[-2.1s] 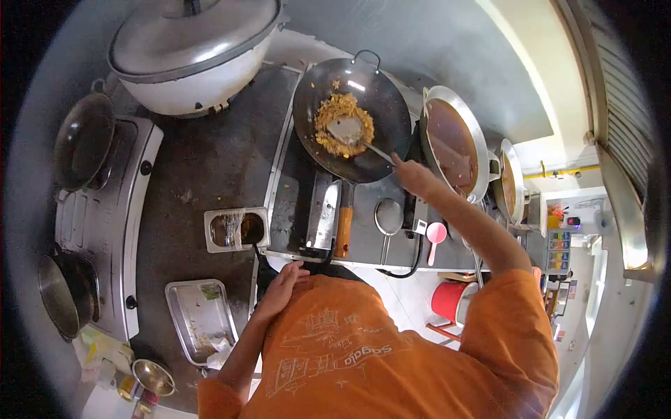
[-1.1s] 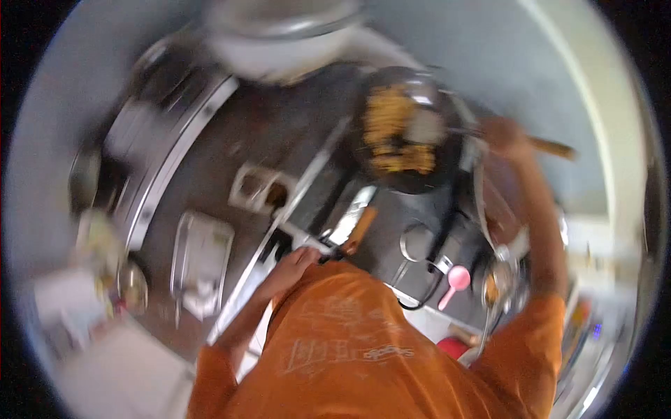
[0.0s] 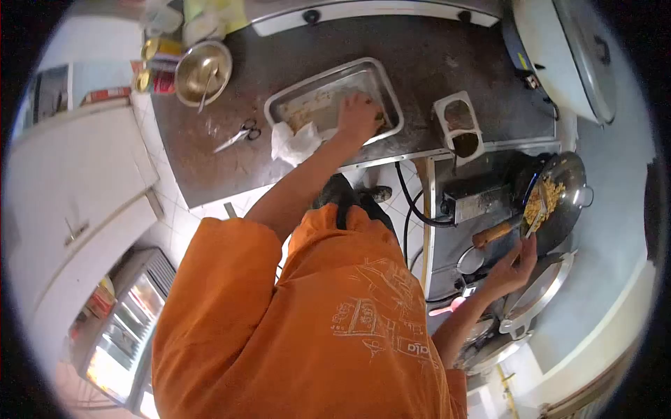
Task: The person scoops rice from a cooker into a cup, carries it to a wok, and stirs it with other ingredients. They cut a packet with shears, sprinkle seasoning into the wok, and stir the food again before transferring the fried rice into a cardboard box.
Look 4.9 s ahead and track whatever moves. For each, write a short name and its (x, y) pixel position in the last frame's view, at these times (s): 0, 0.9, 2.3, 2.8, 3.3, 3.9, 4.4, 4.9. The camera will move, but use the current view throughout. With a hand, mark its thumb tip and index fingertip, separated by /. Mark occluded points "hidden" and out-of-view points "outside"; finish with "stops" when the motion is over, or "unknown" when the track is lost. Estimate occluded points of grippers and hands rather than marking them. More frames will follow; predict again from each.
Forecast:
metal spatula with wooden handle: (536, 220) (508, 250) (508, 250) (508, 250) (508, 250) (514, 242) (557, 221) (566, 202)
small clear packet of green seasoning: (376, 115) (215, 264) (167, 224) (202, 194) (339, 186) (566, 263) (581, 231) (574, 228)
black-handled kitchen shears: (238, 135) (236, 139) (211, 229) (238, 147) hidden hidden hidden hidden
left hand: (379, 123)/(376, 110) (215, 266)/(219, 258) (170, 235)/(171, 216) (208, 201)/(210, 190) (337, 189)/(336, 176) (500, 282)/(496, 271) (550, 245)/(548, 244) (560, 220)/(558, 221)
right hand: (522, 245)/(532, 235) (248, 145)/(243, 137) (210, 248)/(205, 227) (241, 165)/(244, 157) (346, 226)/(346, 197) (566, 263)/(566, 262) (580, 237)/(584, 234) (576, 228)/(578, 228)

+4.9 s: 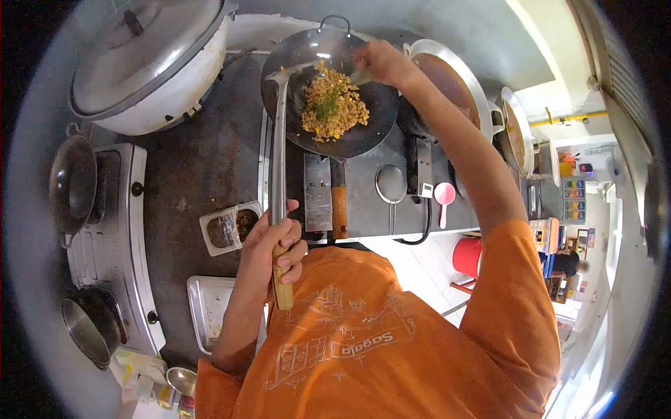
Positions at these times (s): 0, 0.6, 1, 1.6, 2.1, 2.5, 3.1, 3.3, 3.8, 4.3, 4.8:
metal spatula with wooden handle: (279, 173) (327, 162) (363, 157) (358, 167) (358, 167) (358, 167) (350, 164) (387, 154) (443, 103) (404, 133) (405, 145)
small clear packet of green seasoning: (361, 71) (351, 85) (357, 70) (336, 237) (226, 354) hidden hidden hidden hidden (212, 308) (212, 308)
crumpled white tissue: (233, 347) (233, 347) (233, 347) (233, 347) (233, 347) (238, 334) hidden hidden hidden (228, 332) (228, 332)
left hand: (286, 221)/(296, 204) (350, 199)/(345, 187) (386, 183)/(378, 179) (341, 270)/(321, 250) (227, 357)/(221, 355) (236, 332)/(223, 328) (269, 286)/(249, 273) (315, 213)/(299, 203) (347, 203)/(343, 211) stops
right hand: (362, 68)/(363, 62) (360, 81)/(364, 76) (370, 71)/(374, 65) (336, 232)/(331, 226) (341, 228)/(339, 208) (415, 224)/(418, 215) (353, 205)/(359, 179) (396, 193)/(398, 166) (458, 128)/(460, 129) (442, 153)/(437, 144) (425, 172)/(407, 166)

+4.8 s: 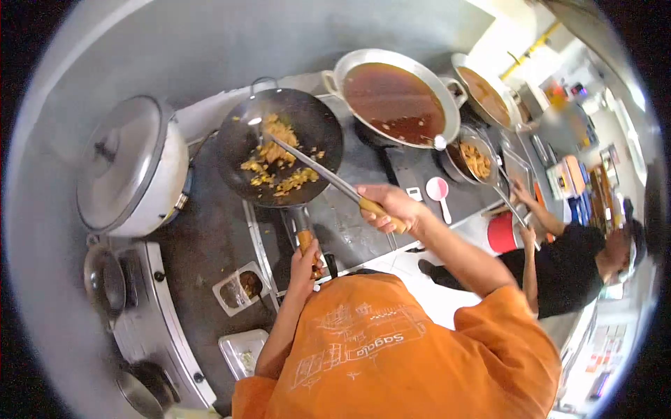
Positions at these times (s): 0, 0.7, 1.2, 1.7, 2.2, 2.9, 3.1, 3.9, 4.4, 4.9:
metal spatula with wooden handle: (327, 175) (327, 128) (359, 122) (303, 177) (304, 132) (297, 120) (321, 105) (299, 110) (297, 134) (299, 178)
right hand: (361, 189)/(347, 189) (361, 135)/(353, 132) (393, 86)/(396, 88) (337, 194)/(322, 203) (356, 137)/(329, 121) (345, 111)/(331, 103) (347, 87)/(336, 87) (330, 73)/(318, 78) (341, 111)/(337, 112) (341, 191)/(334, 176)

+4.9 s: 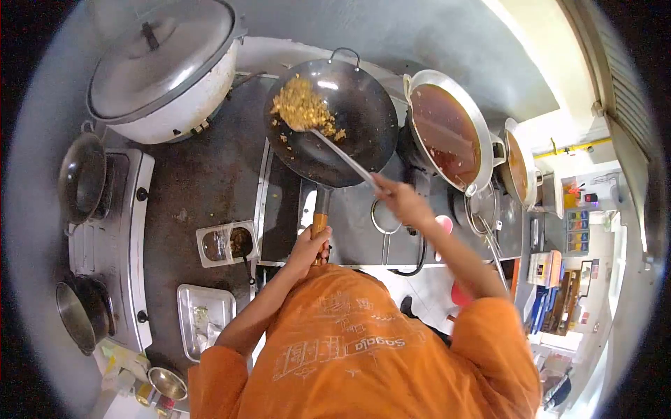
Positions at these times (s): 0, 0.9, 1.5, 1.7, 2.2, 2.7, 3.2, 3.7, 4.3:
metal spatula with wooden handle: (351, 163) (387, 137) (417, 126) (390, 165) (379, 156) (375, 139) (386, 108) (416, 95) (381, 84)
left hand: (331, 229)/(327, 234) (331, 229)/(326, 235) (331, 229)/(328, 234) (325, 226)/(328, 234) (293, 263)/(290, 264) (304, 267)/(300, 267) (297, 246)/(307, 254) (321, 227)/(329, 228) (317, 225)/(327, 229)
right hand: (382, 195)/(380, 177) (426, 152)/(408, 138) (453, 133)/(439, 117) (440, 177)/(427, 164) (412, 184)/(398, 183) (420, 150)/(408, 137) (429, 114)/(419, 104) (443, 95)/(426, 89) (446, 86)/(421, 77)

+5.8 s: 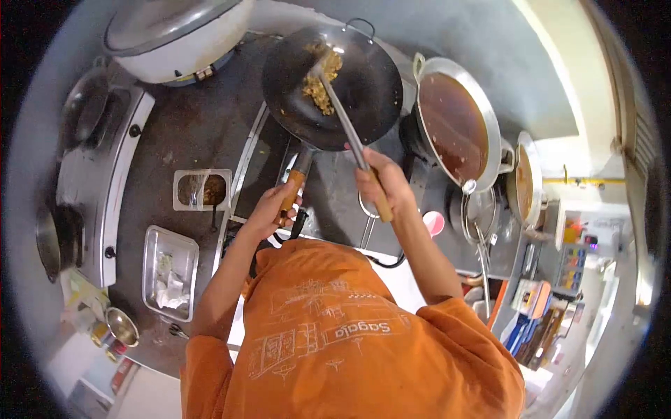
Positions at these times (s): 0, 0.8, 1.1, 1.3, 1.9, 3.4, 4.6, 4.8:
metal spatula with wooden handle: (349, 131) (365, 84) (361, 92) (397, 111) (354, 123) (385, 85) (361, 84) (359, 107)
left hand: (290, 182)/(300, 189) (272, 224)/(268, 235) (277, 228)/(269, 240) (281, 231)/(270, 235) (280, 227)/(271, 235) (312, 195)/(307, 198) (307, 191)/(312, 192) (307, 191)/(312, 192)
right hand: (366, 154)/(354, 147) (420, 132)/(405, 117) (414, 126)/(403, 107) (441, 109)/(428, 98) (394, 155)/(388, 139) (420, 86)/(410, 75) (403, 131)/(397, 112) (407, 145)/(396, 129)

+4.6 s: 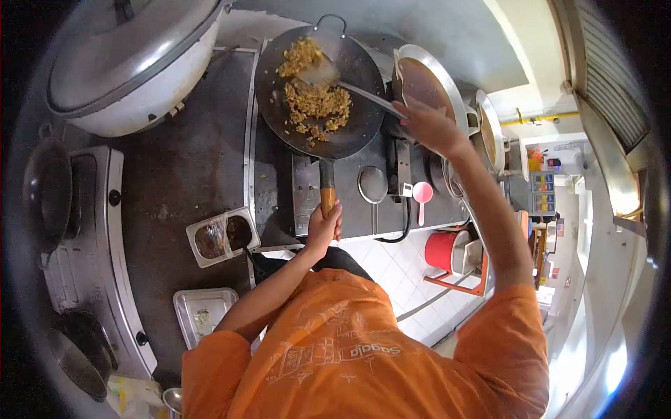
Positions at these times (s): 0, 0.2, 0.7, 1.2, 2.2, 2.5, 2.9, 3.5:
metal spatula with wooden handle: (369, 96) (367, 117) (383, 91) (342, 150) (360, 109) (390, 176) (474, 294) hidden
left hand: (340, 206)/(339, 203) (340, 206)/(339, 204) (337, 205)/(335, 210) (337, 205)/(334, 212) (329, 206)/(332, 208) (312, 260)/(316, 258) (394, 287)/(388, 285) (446, 303)/(442, 302)
right hand: (407, 131)/(397, 114) (410, 141)/(396, 129) (426, 104)/(414, 92) (365, 171)/(354, 165) (384, 141)/(377, 128) (394, 193)/(393, 170) (459, 317)/(461, 307) (450, 351)/(451, 349)

